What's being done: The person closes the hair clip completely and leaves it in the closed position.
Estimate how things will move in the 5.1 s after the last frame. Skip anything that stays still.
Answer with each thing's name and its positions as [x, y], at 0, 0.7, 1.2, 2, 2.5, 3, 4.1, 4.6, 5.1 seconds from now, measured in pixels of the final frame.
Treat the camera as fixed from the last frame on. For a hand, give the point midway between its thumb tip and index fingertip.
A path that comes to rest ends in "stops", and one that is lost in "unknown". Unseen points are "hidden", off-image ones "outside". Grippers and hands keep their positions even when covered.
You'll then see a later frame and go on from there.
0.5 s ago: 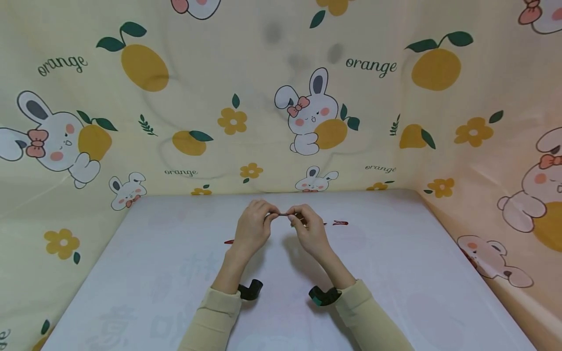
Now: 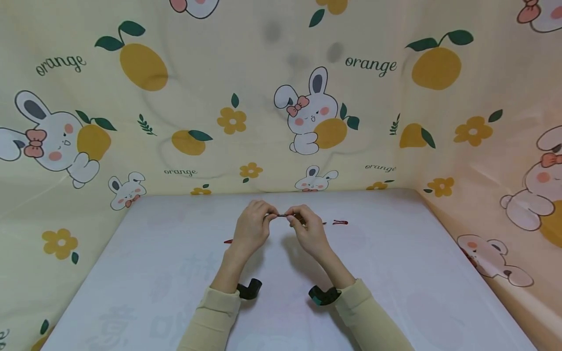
red snap hair clip: [283, 215] [282, 217] [282, 217] [282, 217] [283, 216] [283, 216] [281, 217] [283, 221] [279, 226]
left hand: [281, 214] [280, 216] [280, 216] [281, 216] [283, 216] [284, 216] [282, 217] [282, 221] [278, 227]
right hand: [291, 216] [291, 217] [291, 218] [292, 217] [293, 216] [294, 215] [291, 218] [291, 221] [288, 227]

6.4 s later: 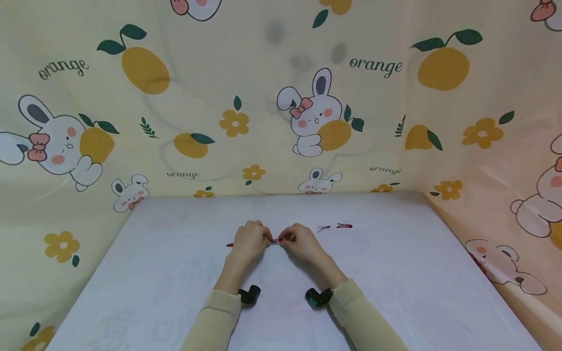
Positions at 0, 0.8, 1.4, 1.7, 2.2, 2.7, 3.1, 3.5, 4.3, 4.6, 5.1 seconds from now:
green snap hair clip: hidden hidden hidden hidden hidden [300, 229] [300, 229] [300, 229] [301, 227] [301, 225] [299, 216]
left hand: [275, 241] [276, 242] [276, 243] [277, 243] [277, 236] [283, 225] [289, 223] [295, 222] [301, 222] [301, 223] [300, 217]
right hand: [286, 241] [286, 242] [287, 243] [286, 239] [290, 225] [305, 215] [311, 221] [312, 229] [312, 226] [312, 224] [310, 215]

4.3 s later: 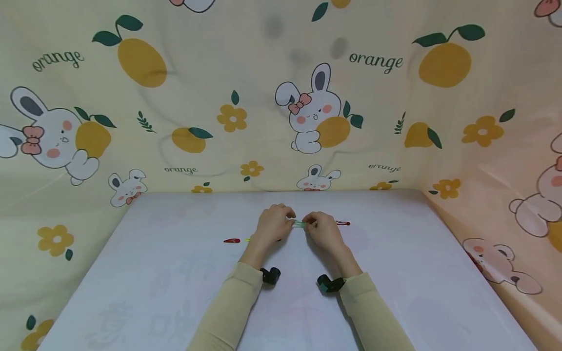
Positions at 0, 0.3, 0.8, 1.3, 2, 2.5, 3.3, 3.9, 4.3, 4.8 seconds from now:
green snap hair clip: [299, 224] [299, 222] [297, 213] [295, 207] [292, 204] [292, 201] [293, 201] [293, 203] stops
left hand: [299, 219] [299, 220] [298, 214] [295, 209] [292, 205] [292, 197] [294, 201] [293, 204] stops
right hand: [310, 224] [310, 221] [308, 212] [306, 208] [303, 204] [305, 202] [304, 202] [305, 203] [302, 205] [303, 207]

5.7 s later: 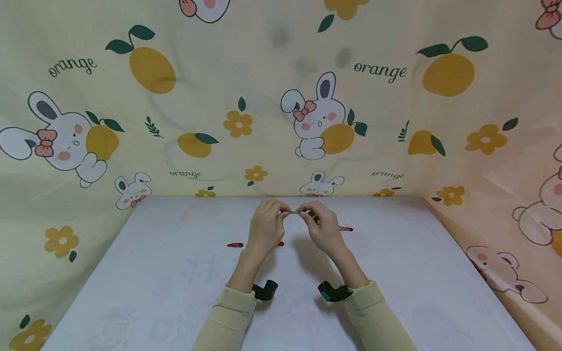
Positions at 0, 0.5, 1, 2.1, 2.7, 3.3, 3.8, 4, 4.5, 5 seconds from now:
green snap hair clip: [294, 213] [294, 214] [295, 213] [299, 211] [298, 210] [300, 209] [299, 211] [298, 213] [300, 218] [300, 224]
left hand: [293, 212] [294, 213] [295, 212] [300, 212] [300, 210] [299, 210] [299, 213] [299, 214] [299, 219] [300, 225]
right hand: [304, 212] [305, 214] [305, 213] [309, 210] [308, 208] [306, 210] [307, 212] [307, 214] [308, 219] [309, 224]

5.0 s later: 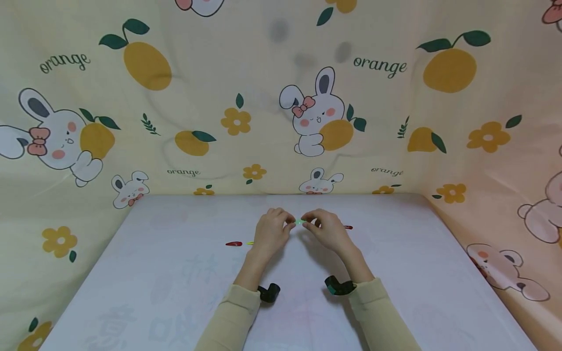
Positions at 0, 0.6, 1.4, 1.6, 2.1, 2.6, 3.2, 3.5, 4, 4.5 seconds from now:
green snap hair clip: [299, 222] [300, 229] [298, 238] stops
left hand: [299, 224] [300, 229] [299, 238] [299, 239] [299, 240] [300, 239] [300, 224] [303, 218] [309, 218] [318, 219]
right hand: [308, 222] [310, 230] [308, 238] [308, 238] [308, 239] [307, 239] [310, 219] [319, 212] [333, 218] [334, 224]

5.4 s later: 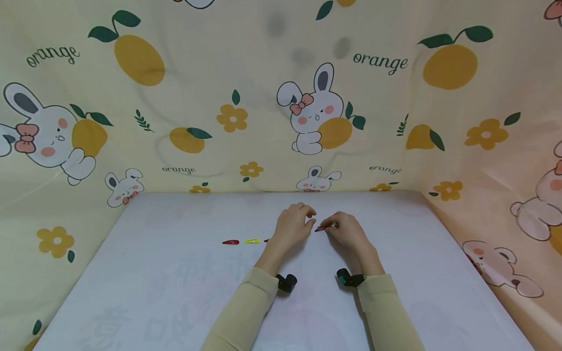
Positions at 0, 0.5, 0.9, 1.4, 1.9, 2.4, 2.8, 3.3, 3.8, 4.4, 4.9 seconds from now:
pinkish-red snap hair clip: [322, 228] [322, 228] [320, 221] [318, 217] [311, 212] [303, 208] [302, 206] [300, 207] stops
right hand: [330, 227] [329, 227] [328, 221] [325, 218] [319, 213] [313, 208] [313, 206] [309, 208] stops

